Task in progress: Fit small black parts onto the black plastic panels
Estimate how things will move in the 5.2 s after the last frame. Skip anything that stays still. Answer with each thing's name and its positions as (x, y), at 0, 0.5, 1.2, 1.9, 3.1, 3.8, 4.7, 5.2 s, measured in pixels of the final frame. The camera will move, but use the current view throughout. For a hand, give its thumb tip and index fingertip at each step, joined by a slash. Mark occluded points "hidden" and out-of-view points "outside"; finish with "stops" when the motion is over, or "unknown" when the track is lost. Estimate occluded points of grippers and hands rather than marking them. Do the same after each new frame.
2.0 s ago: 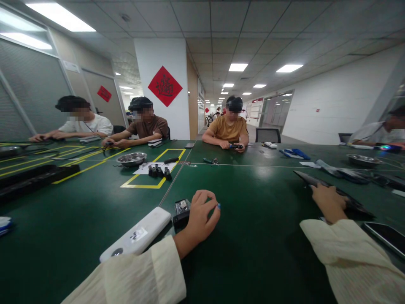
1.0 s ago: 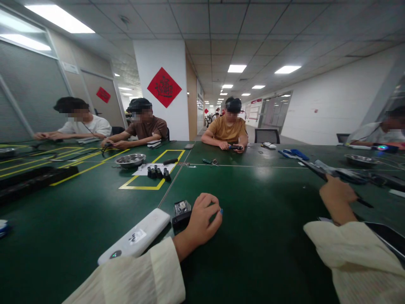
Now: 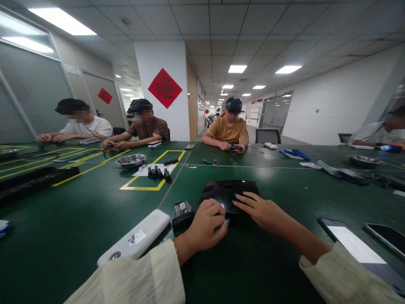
black plastic panel: (230, 198) (227, 207) (226, 212) (224, 215) stops
small black plastic part: (182, 217) (182, 217) (182, 217) (182, 217) (182, 217) (182, 217) (192, 224) (198, 228)
left hand: (226, 221)/(224, 229) (225, 218)/(226, 222) (226, 219)/(227, 223) (229, 227)/(228, 230) (232, 237)/(230, 237) (230, 230)/(228, 232) (198, 202)/(195, 193) (200, 201)/(196, 203)
right hand: (254, 212)/(234, 204) (247, 236)/(232, 216) (234, 252)/(227, 249) (292, 191)/(298, 185) (303, 191)/(308, 193) (251, 196)/(243, 196) (243, 213)/(236, 203) (246, 212)/(238, 202)

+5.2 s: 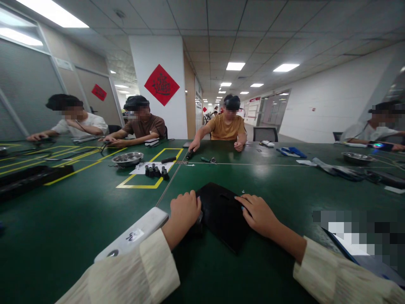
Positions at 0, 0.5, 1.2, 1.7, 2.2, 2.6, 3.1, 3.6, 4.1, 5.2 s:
black plastic panel: (223, 215) (223, 218) (222, 234) (221, 237) (224, 234) (223, 235) (225, 235) (224, 234) (224, 234) (224, 239)
small black plastic part: (196, 225) (198, 229) (205, 222) (211, 215) (229, 195) (223, 201) (221, 202) (220, 202) (222, 206) (218, 206)
left hand: (198, 198)/(194, 200) (206, 200)/(202, 207) (208, 189)/(202, 193) (203, 188)/(207, 195) (194, 190)/(198, 199) (195, 191)/(198, 199) (196, 192)/(197, 200) (196, 191)/(198, 200) (197, 192)/(198, 200) (214, 205)/(223, 201)
right hand: (244, 208)/(236, 199) (244, 211)/(236, 201) (236, 219)/(230, 205) (221, 226)/(213, 216) (230, 190)/(224, 178) (223, 201)/(216, 184) (222, 201)/(217, 184) (220, 203)/(218, 186) (240, 188)/(240, 174) (225, 217)/(213, 213)

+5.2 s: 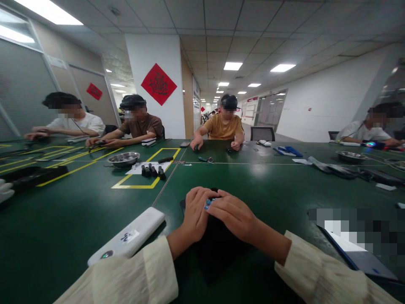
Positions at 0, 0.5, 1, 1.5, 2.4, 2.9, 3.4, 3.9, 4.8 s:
black plastic panel: (218, 238) (218, 238) (219, 235) (218, 222) (224, 202) (222, 204) (217, 206) stops
small black plastic part: (213, 205) (214, 202) (217, 201) (223, 194) (233, 202) (239, 206) (233, 203) stops
left hand: (209, 204)/(219, 200) (209, 207)/(215, 208) (209, 204)/(212, 207) (185, 190)/(192, 199) (206, 197)/(208, 201) stops
right hand: (220, 216)/(207, 212) (219, 216)/(207, 211) (216, 205)/(213, 185) (227, 189)/(219, 181) (236, 197)/(230, 189) stops

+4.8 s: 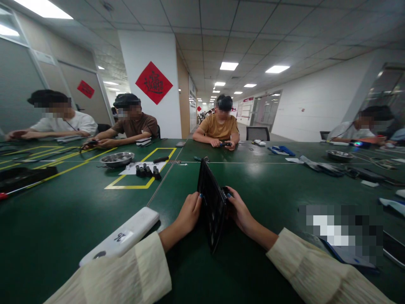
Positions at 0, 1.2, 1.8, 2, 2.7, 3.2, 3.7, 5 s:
left hand: (201, 196)/(203, 203) (198, 196)/(202, 198) (201, 197)/(204, 200) (203, 197)/(204, 204) (198, 197)/(202, 198) (202, 200)/(204, 200) (202, 197)/(201, 212) (201, 197)/(201, 211)

